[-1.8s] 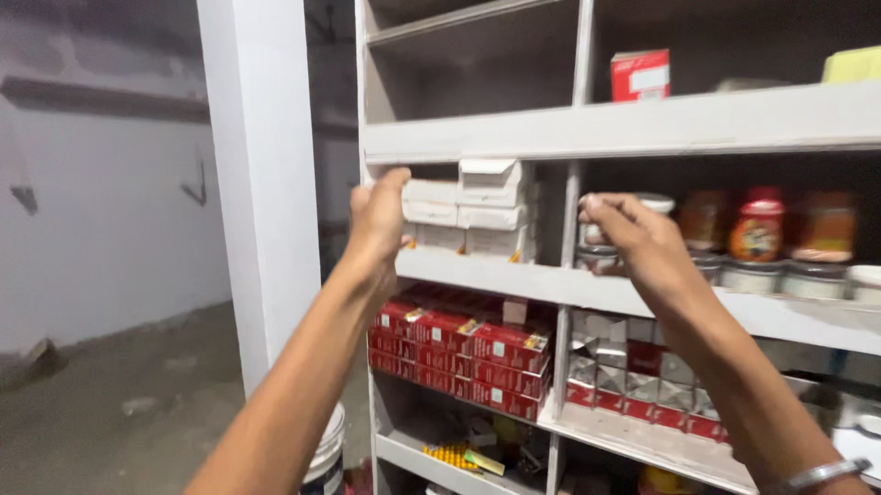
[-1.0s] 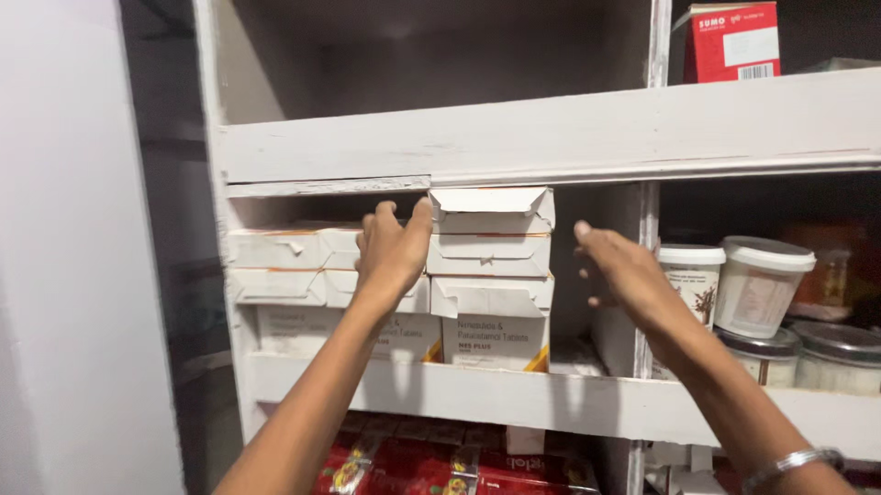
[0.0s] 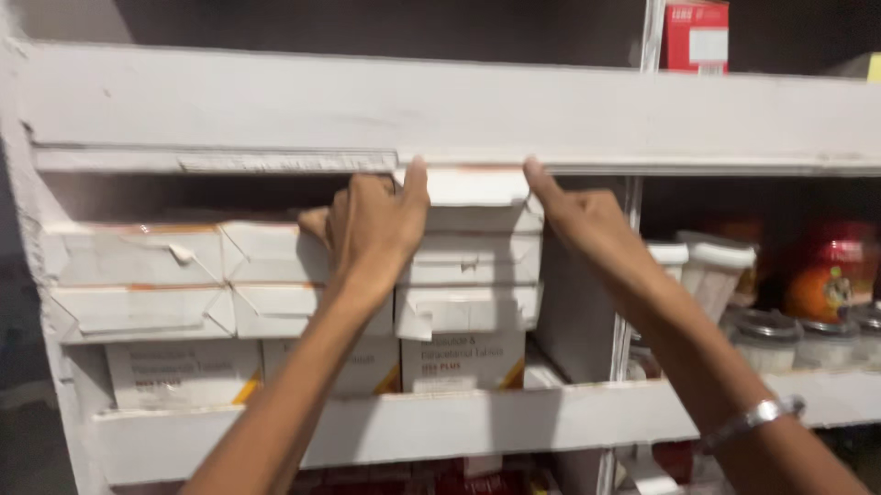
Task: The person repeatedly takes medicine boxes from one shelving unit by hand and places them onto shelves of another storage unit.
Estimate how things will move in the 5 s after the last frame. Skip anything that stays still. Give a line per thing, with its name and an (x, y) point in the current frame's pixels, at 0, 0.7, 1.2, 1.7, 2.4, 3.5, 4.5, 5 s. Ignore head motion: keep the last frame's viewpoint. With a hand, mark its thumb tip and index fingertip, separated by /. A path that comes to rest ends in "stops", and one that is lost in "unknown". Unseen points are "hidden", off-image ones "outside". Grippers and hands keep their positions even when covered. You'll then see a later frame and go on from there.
white and orange medicine box with loose flap: (471, 197) (488, 215) (499, 212) (529, 232) (557, 269) outside outside outside
left hand: (423, 166)/(413, 234) (441, 184)/(430, 253) (485, 171)/(393, 205) (414, 186)/(441, 216) (450, 205)/(467, 233) outside outside (694, 428)/(641, 406)
right hand: (531, 168)/(578, 245) (574, 186)/(553, 216) (614, 186)/(578, 215) (684, 217)/(631, 230) (763, 288)/(673, 308) outside outside (801, 442)/(751, 422)

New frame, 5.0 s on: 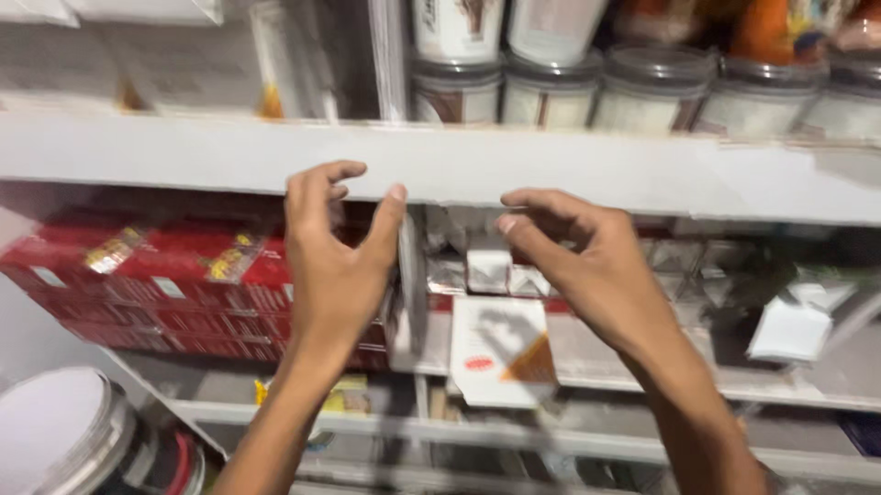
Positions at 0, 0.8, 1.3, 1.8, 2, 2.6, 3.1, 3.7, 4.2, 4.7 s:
white and orange medicine box: hidden outside outside outside outside (271, 298) outside hidden hidden hidden
white and orange medicine box: hidden (180, 29) (211, 55) (235, 72) (222, 91) hidden hidden hidden hidden hidden
left hand: (397, 199)/(362, 174) outside outside/(68, 4) outside/(177, 8) outside (194, 350)/(265, 266) outside outside unknown
right hand: (509, 228)/(502, 209) outside outside outside outside/(328, 10) (372, 376)/(459, 286) outside unknown

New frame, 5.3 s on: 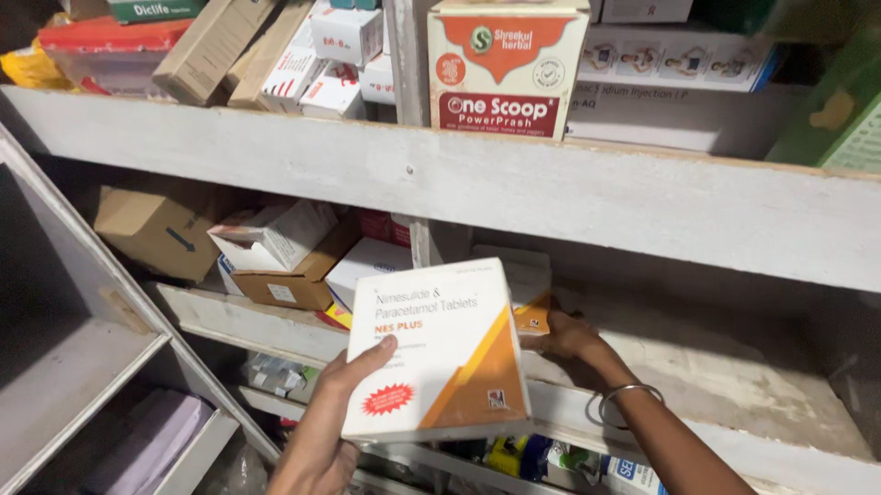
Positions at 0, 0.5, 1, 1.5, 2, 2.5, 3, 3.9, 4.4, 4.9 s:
white and orange medicine box: (435, 352) (472, 389) (586, 313) (587, 309) (586, 322) (581, 300) stops
white and orange medicine box: (523, 292) (515, 280) (494, 286) stops
left hand: (387, 335)/(404, 340) (427, 369)/(430, 369) (553, 273)/(549, 279) (545, 326)/(537, 312) (541, 346)/(536, 300) (488, 356)/(455, 334) outside unknown
right hand: (520, 343)/(534, 325) (535, 316)/(551, 339) (659, 318)/(635, 319) (598, 361)/(611, 329) (597, 364)/(615, 334) (561, 341)/(570, 306) outside unknown

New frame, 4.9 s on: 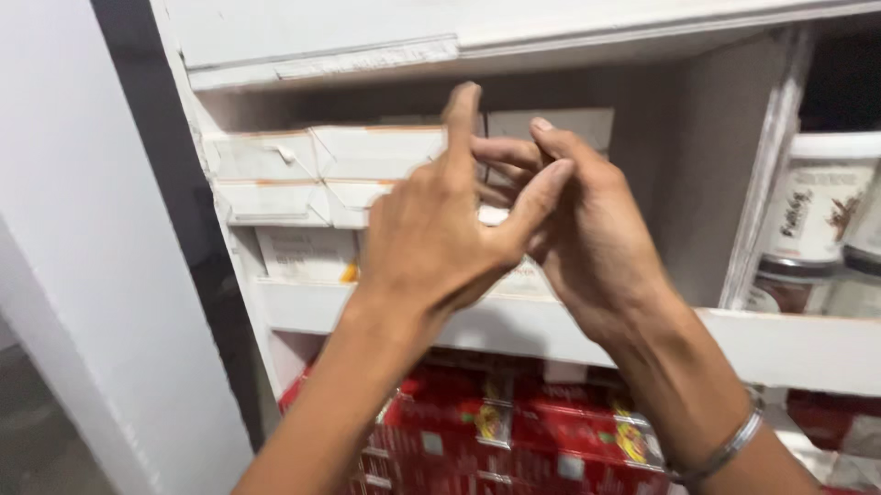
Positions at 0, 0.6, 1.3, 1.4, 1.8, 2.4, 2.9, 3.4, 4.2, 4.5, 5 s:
white and orange medicine box: (385, 151) (407, 142) (440, 139) (451, 138) (520, 346) hidden hidden hidden hidden hidden hidden
left hand: (557, 178)/(466, 91) (369, 157)/(334, 124) (398, 131)/(400, 197) (386, 149)/(413, 200) (454, 372)/(465, 313) unknown
right hand: (552, 135)/(478, 163) (451, 137)/(485, 154) (507, 113)/(513, 141) (529, 129)/(546, 148) (640, 426)/(655, 334) unknown

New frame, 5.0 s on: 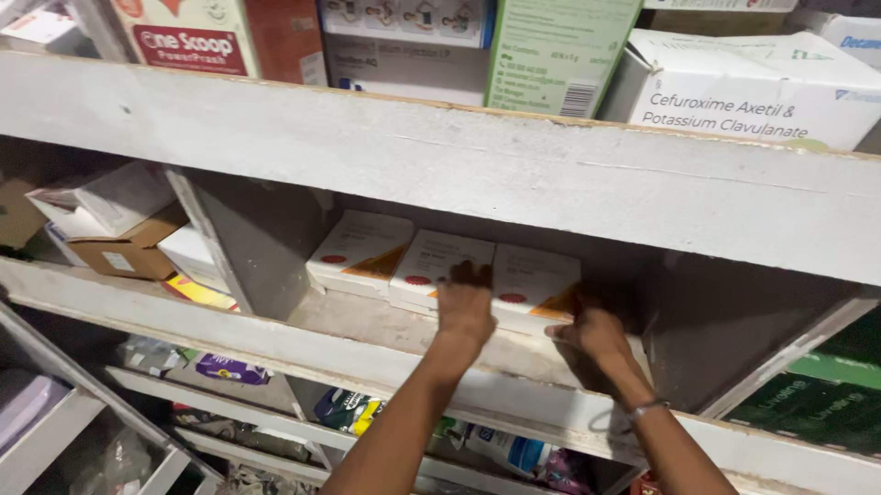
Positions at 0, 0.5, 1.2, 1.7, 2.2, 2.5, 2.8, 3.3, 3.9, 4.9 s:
white and orange medicine box: (534, 289) (551, 297) (543, 278) stops
left hand: (492, 322)/(483, 275) (462, 319)/(463, 292) (361, 401)/(365, 368) unknown
right hand: (552, 336)/(561, 309) (560, 323)/(568, 305) (555, 354)/(511, 302) unknown

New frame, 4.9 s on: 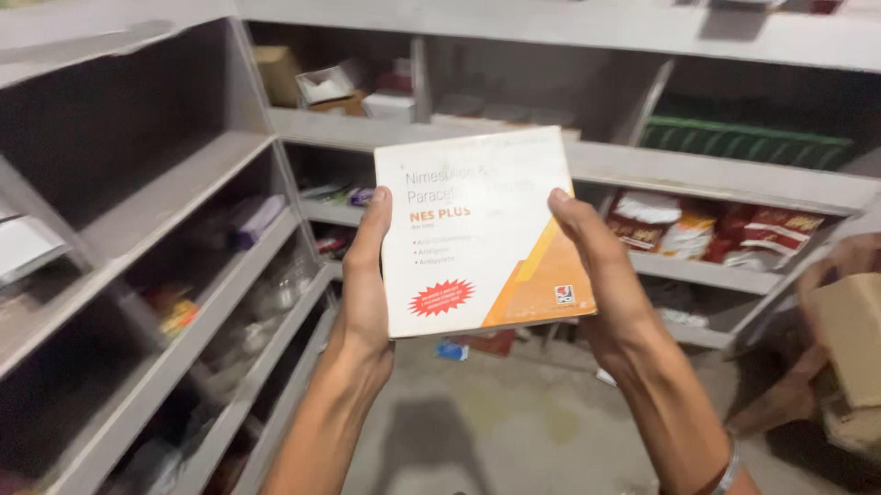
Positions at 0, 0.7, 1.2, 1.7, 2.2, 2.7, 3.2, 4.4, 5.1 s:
white and orange medicine box: (482, 231) (599, 164) (575, 124) (481, 103) (453, 115) (456, 98) (465, 82) hidden hidden
left hand: (381, 194)/(448, 194) (575, 159)/(576, 179) (555, 119)/(550, 137) (466, 96)/(455, 107) (435, 133)/(437, 125) (451, 129)/(440, 103) (435, 119)/(426, 135) unknown
right hand: (560, 200)/(524, 203) (633, 143)/(611, 166) (598, 115)/(585, 124) (497, 110)/(490, 126) (458, 135)/(470, 151) (462, 120)/(477, 127) (501, 84)/(501, 91) unknown

